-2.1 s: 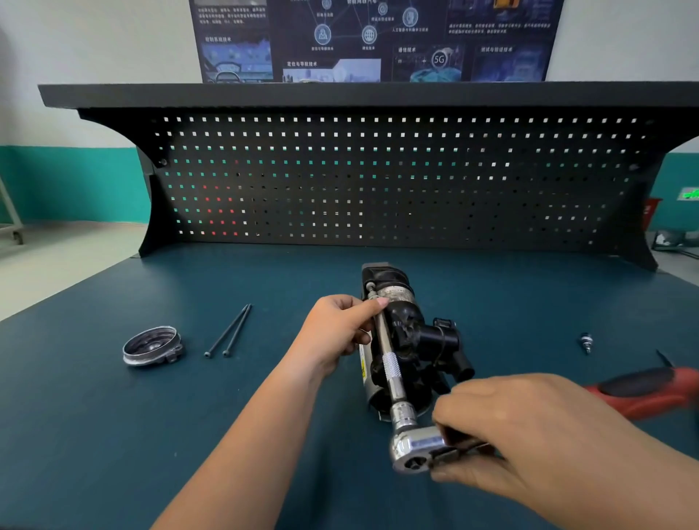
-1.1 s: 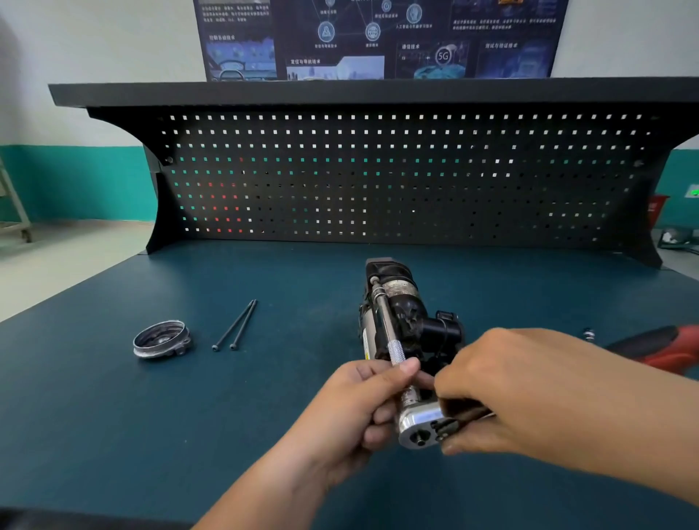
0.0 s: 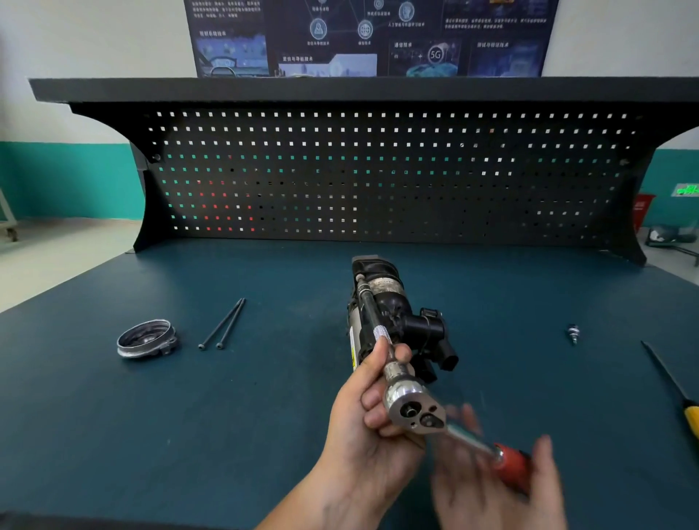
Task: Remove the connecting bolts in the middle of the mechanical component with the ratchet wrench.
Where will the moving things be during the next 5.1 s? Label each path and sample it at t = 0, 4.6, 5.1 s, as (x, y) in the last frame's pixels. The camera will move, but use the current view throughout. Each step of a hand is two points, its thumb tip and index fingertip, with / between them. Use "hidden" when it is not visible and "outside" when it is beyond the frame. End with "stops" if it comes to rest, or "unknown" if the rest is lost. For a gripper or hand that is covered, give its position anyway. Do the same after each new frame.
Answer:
red-handled ratchet wrench with extension: (448, 426) (502, 399) (458, 341)
left hand: (382, 340)/(406, 363) (463, 372)/(435, 367) (435, 311)/(440, 359)

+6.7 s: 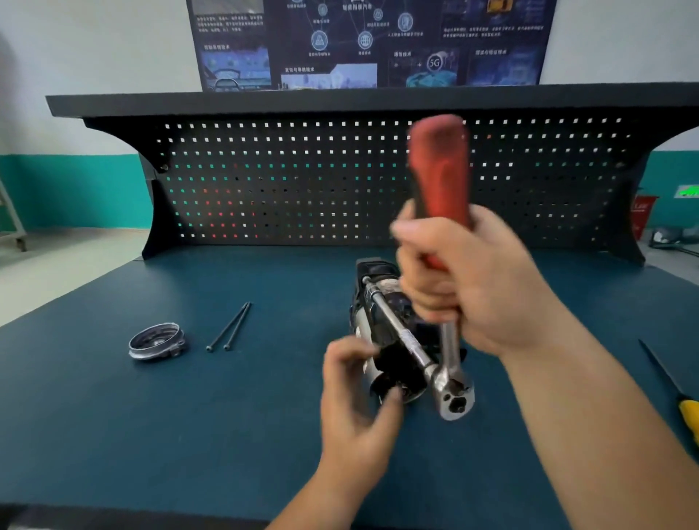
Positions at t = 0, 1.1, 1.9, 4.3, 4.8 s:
red-handled ratchet wrench with extension: (450, 339) (486, 405) (492, 352) (496, 386) (349, 305)
left hand: (404, 383)/(389, 349) (398, 337)/(414, 361) (408, 311)/(415, 342) (419, 322)/(461, 365) (417, 361)/(419, 355)
right hand: (387, 228)/(414, 245) (580, 359)/(574, 377) (600, 269)/(587, 288) unknown

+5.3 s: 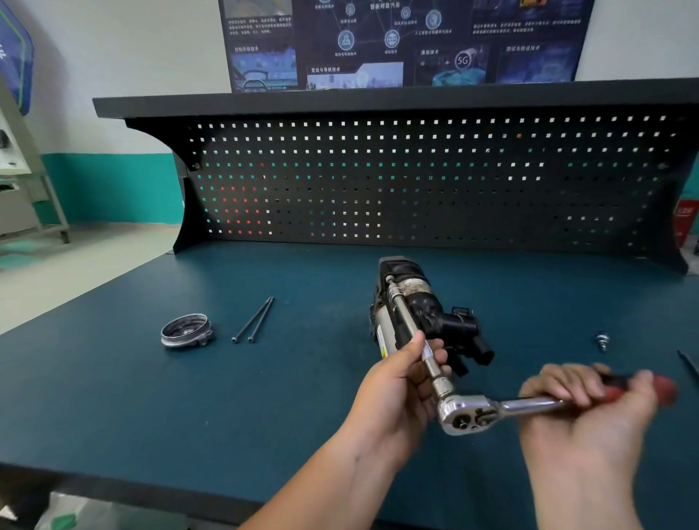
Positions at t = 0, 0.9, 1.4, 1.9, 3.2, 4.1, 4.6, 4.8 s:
red-handled ratchet wrench with extension: (519, 407) (495, 364) (503, 362) (448, 365) (526, 393) (500, 356) (502, 373) (378, 302)
left hand: (430, 337)/(449, 348) (417, 333)/(439, 344) (427, 342)/(453, 355) (420, 338)/(439, 349) (432, 326)/(464, 338) (419, 327)/(455, 343) (432, 347)/(448, 363) (445, 353)/(447, 356)
right hand: (648, 356)/(615, 371) (620, 239)/(580, 270) (542, 219)/(543, 260) (440, 237)/(449, 266) (669, 339)/(630, 351) (578, 229)/(575, 262) (546, 259)/(559, 289) (307, 287)/(346, 302)

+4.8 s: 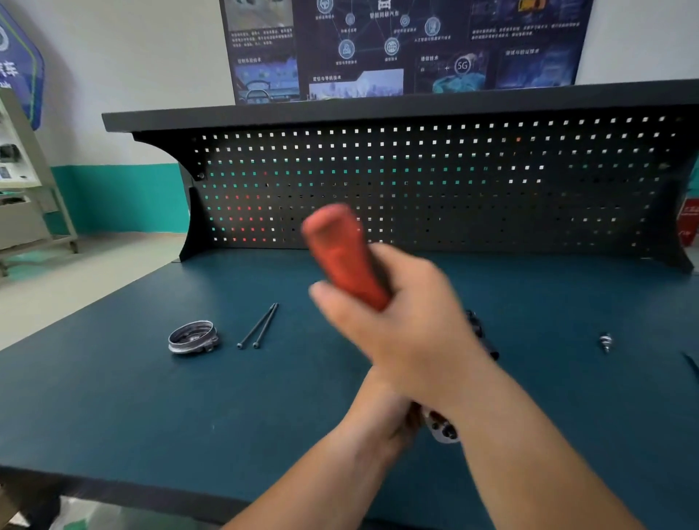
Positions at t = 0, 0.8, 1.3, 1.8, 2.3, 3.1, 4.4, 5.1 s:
red-handled ratchet wrench with extension: (377, 306) (514, 394) (471, 370) (518, 394) (459, 361) (353, 316) (475, 352) (375, 302)
left hand: (445, 356)/(447, 359) (428, 346)/(458, 370) (436, 352)/(450, 370) (429, 354)/(458, 372) (439, 355)/(445, 373) (441, 350)/(455, 356) (423, 344)/(451, 349) (456, 362)/(464, 363)
right hand: (307, 293)/(344, 307) (627, 298)/(601, 317) (475, 251)/(476, 281) (630, 299)/(601, 317) (435, 236)/(449, 265) (280, 325)/(332, 330) (511, 220)/(496, 250) (294, 295)/(340, 308)

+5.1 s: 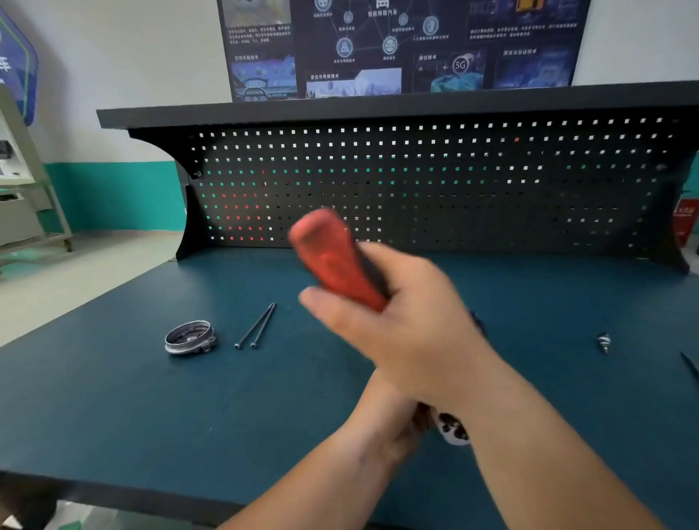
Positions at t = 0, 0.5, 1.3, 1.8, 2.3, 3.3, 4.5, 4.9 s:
red-handled ratchet wrench with extension: (377, 304) (531, 395) (365, 353) (540, 382) hidden hidden (442, 324) (529, 406)
left hand: (457, 364)/(466, 365) (432, 342)/(464, 343) unknown
right hand: (296, 298)/(344, 311) (658, 329)/(625, 346) (288, 360)/(340, 361) (661, 270)/(616, 286) unknown

